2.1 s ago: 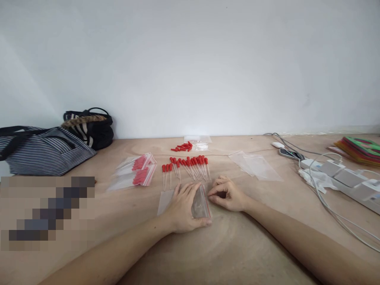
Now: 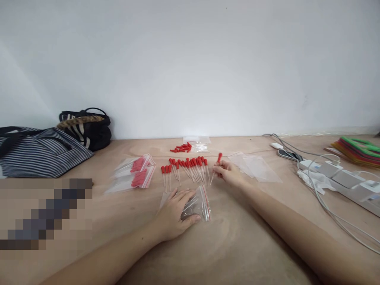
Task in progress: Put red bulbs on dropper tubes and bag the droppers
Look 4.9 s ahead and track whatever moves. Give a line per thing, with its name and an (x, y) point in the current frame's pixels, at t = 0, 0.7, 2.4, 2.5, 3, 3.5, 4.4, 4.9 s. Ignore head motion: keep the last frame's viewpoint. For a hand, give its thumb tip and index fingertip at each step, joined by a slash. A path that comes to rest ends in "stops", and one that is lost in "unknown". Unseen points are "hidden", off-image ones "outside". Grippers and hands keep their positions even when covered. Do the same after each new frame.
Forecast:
dropper with red bulb: (217, 167) (208, 194) (190, 207) stops
dropper with red bulb: (207, 169) (207, 169) (218, 172) (221, 173) (222, 183) (216, 187) (191, 211) (191, 211)
left hand: (199, 217)/(198, 193) (199, 216)/(197, 192) (186, 221)/(188, 199) (187, 220)/(189, 199) stops
right hand: (211, 166)/(214, 168) (213, 189)/(212, 188) (212, 166)/(211, 161) (218, 169)/(215, 163) (223, 179)/(225, 171) (216, 186)/(219, 178) (201, 212)/(207, 207) (205, 158)/(207, 157)

